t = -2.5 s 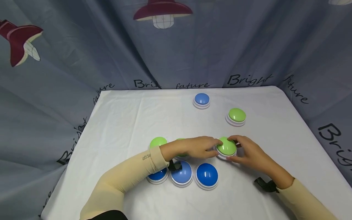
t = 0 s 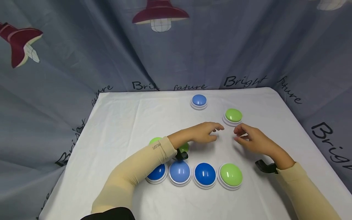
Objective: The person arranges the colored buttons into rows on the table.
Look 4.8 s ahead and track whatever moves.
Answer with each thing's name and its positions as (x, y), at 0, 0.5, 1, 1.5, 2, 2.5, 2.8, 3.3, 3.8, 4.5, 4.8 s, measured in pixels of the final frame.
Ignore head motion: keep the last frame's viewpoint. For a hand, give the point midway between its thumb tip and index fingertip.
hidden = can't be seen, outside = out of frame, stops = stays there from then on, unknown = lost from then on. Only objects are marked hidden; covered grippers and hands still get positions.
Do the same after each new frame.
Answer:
green button with white base: (233, 117) (233, 117) (233, 116) (231, 117) (219, 123) (208, 135) (205, 139) (204, 146) (203, 150) stops
left hand: (225, 133) (225, 118) (229, 116) (228, 118) (217, 124) (206, 136) (202, 140) (199, 145) (198, 147) (197, 143) (195, 132)
right hand: (239, 136) (244, 120) (239, 118) (236, 118) (224, 125) (215, 137) (211, 141) (210, 148) (210, 151) (211, 151) (214, 140)

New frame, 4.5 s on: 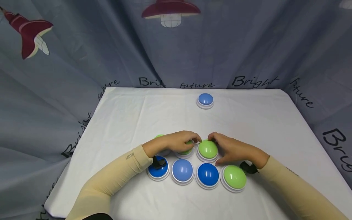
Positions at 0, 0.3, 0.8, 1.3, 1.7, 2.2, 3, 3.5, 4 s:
light blue button with white base: (205, 100) (205, 100) (205, 100) (205, 100) (206, 101) (208, 103) (219, 115) (229, 130) (234, 146)
left hand: (202, 143) (200, 132) (199, 106) (201, 100) (206, 99) (208, 102) (218, 112) (226, 127) (230, 138)
right hand: (216, 152) (220, 141) (218, 112) (215, 104) (214, 102) (215, 104) (227, 117) (237, 132) (244, 148)

